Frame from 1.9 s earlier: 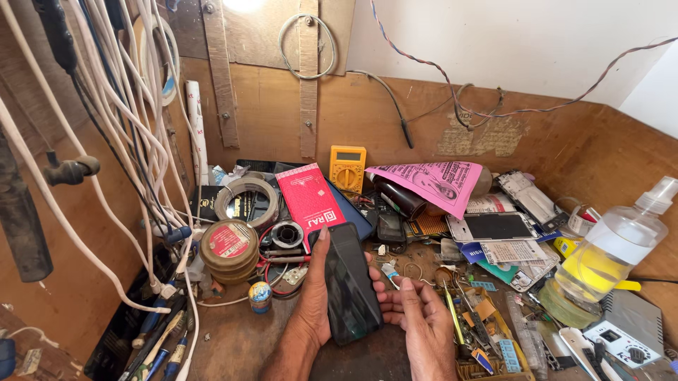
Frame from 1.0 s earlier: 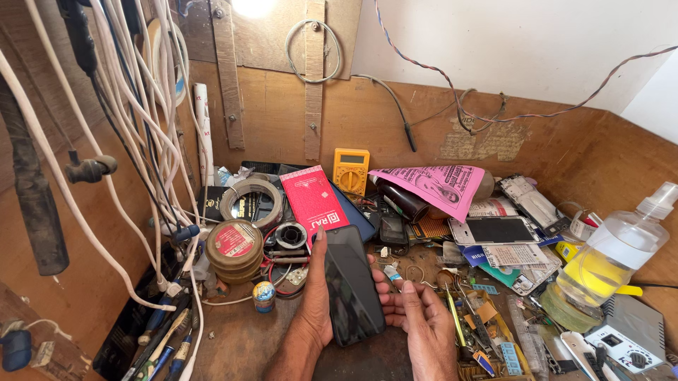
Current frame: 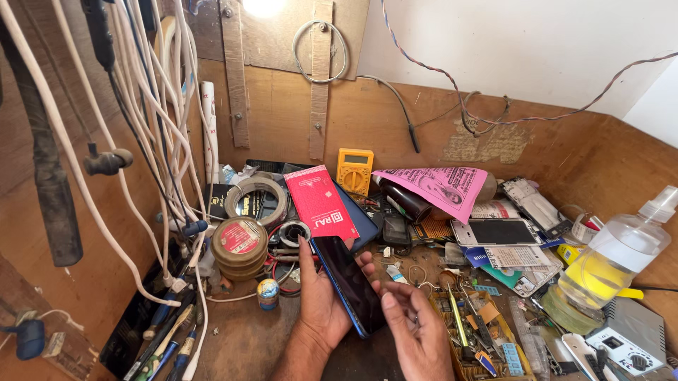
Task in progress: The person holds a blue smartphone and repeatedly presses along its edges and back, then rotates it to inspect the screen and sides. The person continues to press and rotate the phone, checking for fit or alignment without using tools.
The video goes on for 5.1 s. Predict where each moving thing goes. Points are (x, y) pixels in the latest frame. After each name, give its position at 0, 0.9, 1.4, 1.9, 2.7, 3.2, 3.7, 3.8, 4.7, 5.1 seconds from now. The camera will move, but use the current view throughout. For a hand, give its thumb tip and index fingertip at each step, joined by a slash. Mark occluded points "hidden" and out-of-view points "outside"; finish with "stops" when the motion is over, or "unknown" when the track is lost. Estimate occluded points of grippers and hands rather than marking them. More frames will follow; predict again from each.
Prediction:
blue smartphone: (347, 286) (366, 314) (370, 296) (367, 297) (373, 298) (359, 298) (341, 298) (342, 299) (360, 296) (365, 297)
left hand: (296, 242)/(352, 238) (373, 247)/(403, 304) (357, 302)/(357, 277) (357, 301)/(357, 281) (358, 299)/(357, 280) (344, 294)/(345, 278) (338, 295)/(341, 279) (338, 296)/(341, 281) stops
right hand: (391, 299)/(387, 287) (392, 278)/(390, 265) (387, 299)/(388, 285) (377, 302)/(380, 290) (396, 302)/(398, 291) (369, 299)/(376, 285) (347, 299)/(355, 289) (348, 300)/(357, 290) (382, 303)/(386, 272) (407, 298)/(406, 286)

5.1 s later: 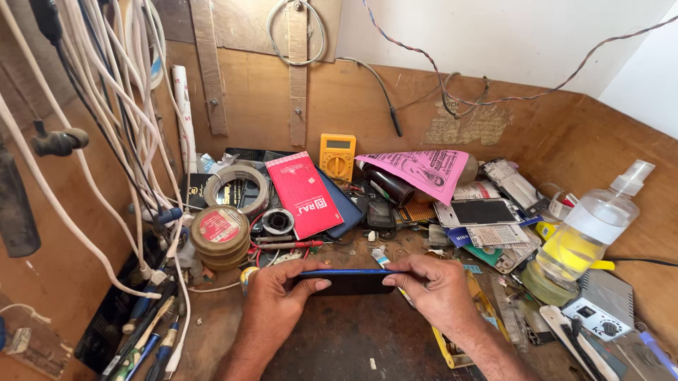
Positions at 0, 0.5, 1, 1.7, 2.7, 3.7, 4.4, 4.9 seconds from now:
blue smartphone: (350, 280) (353, 275) (352, 252) (346, 255) (325, 242) (325, 250) (337, 259) (337, 260)
left hand: (326, 283)/(327, 269) (323, 282)/(322, 266) (319, 262)/(319, 252) (313, 224)/(352, 227) (316, 219)/(323, 227) (276, 214)/(343, 220) (305, 212)/(356, 233) (305, 211)/(354, 236)
right hand: (392, 280)/(390, 268) (399, 282)/(399, 263) (402, 249)/(386, 244) (366, 240)/(364, 223) (350, 280)/(364, 259) (384, 264)/(381, 269) (390, 263)/(383, 271) (389, 264)/(383, 271)

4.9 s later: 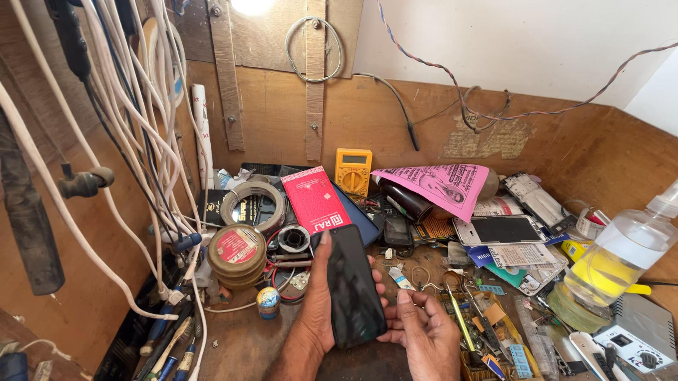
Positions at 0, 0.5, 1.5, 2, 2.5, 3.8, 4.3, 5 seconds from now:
blue smartphone: (351, 287) (351, 288) (346, 286) (345, 289) (357, 329) (358, 285) (350, 285) (369, 295)
left hand: (318, 235)/(369, 261) (310, 238)/(370, 261) (302, 246)/(350, 248) (302, 246)/(351, 250) (354, 251)/(410, 316) (328, 251)/(333, 243) (330, 252)/(337, 243) (330, 248)/(342, 246)
right hand: (406, 290)/(398, 296) (404, 295)/(396, 296) (382, 303)/(380, 292) (381, 312)/(379, 299) (410, 276)/(403, 267) (359, 287)/(362, 270) (351, 286)/(345, 259) (365, 286)/(367, 266)

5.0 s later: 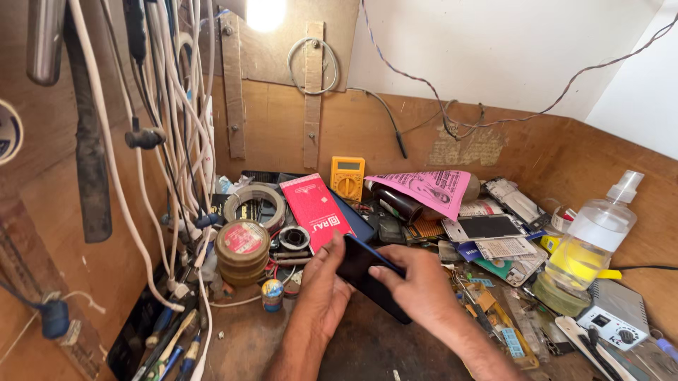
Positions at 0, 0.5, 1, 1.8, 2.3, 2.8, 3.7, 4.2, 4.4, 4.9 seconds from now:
blue smartphone: (373, 278) (384, 260) (406, 237) (356, 260) (362, 268) (364, 270) (359, 270) (361, 271) stops
left hand: (336, 236)/(346, 237) (382, 255)/(377, 239) (360, 235)/(343, 226) (349, 238)/(345, 231) (367, 244)/(351, 232) (371, 247)/(358, 238) (368, 252)/(353, 239) (370, 252)/(355, 236) (370, 250)/(354, 238) (371, 248)/(357, 231)
right hand: (370, 269)/(371, 252) (395, 265)/(394, 248) (436, 239)/(440, 231) (372, 292)/(386, 264) (439, 290)/(439, 283) (512, 286)/(511, 287) (527, 259)/(530, 262) (506, 280)/(506, 282) (491, 298)/(497, 304) (500, 299)/(496, 299)

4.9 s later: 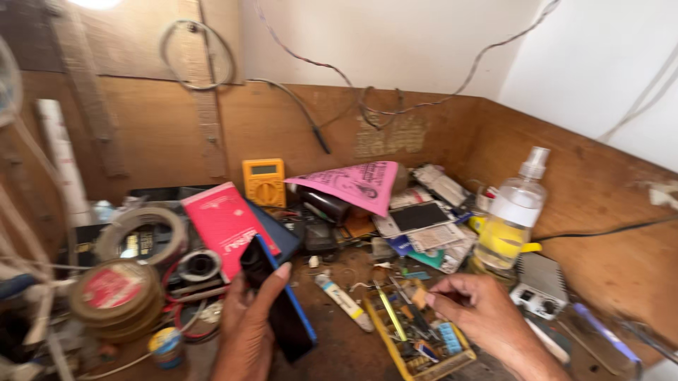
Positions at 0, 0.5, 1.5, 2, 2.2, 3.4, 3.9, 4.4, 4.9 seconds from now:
blue smartphone: (279, 300) (284, 305) (280, 298) (282, 294) (282, 293) (285, 290) (294, 292) stops
yellow tray of small tools: (417, 327) (417, 327) (412, 324) (439, 305) (457, 302) (410, 304) stops
left hand: (281, 274)/(267, 251) (288, 286)/(278, 253) (260, 274)/(254, 258) (257, 273)/(254, 260) (254, 272)/(253, 262) (249, 272)/(263, 260) (244, 271)/(268, 257) stops
right hand: (430, 300)/(428, 298) (425, 305)/(428, 309) (396, 363)/(451, 297) (432, 331)/(474, 287) (449, 322)/(490, 278) (457, 311)/(461, 303) (433, 307)/(434, 301) (415, 300)/(421, 301) (427, 293)/(432, 293)

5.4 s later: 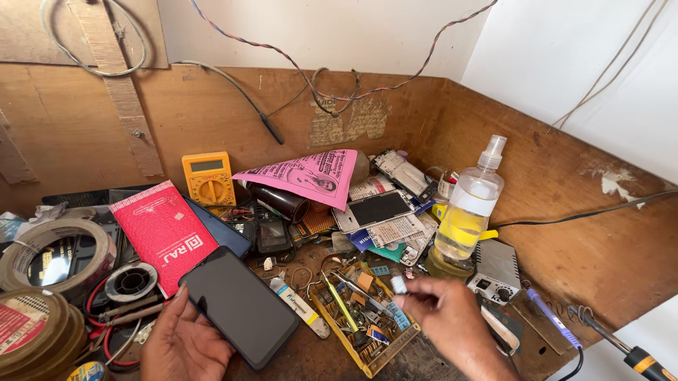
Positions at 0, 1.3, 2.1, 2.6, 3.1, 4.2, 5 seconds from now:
blue smartphone: (239, 308) (270, 302) (253, 319) (268, 312) (267, 317) (222, 300) (190, 322)
left hand: (180, 291)/(208, 274) (183, 294)/(244, 262) (226, 300)/(218, 282) (228, 305)/(216, 285) (244, 326)/(258, 307) (189, 294)/(192, 276) (203, 294)/(201, 279)
right hand: (394, 301)/(402, 292) (276, 348)/(289, 290) (268, 360)/(302, 288) (327, 294)/(329, 296) (382, 281)/(376, 270) (314, 288)/(317, 278) (278, 341)/(274, 328)

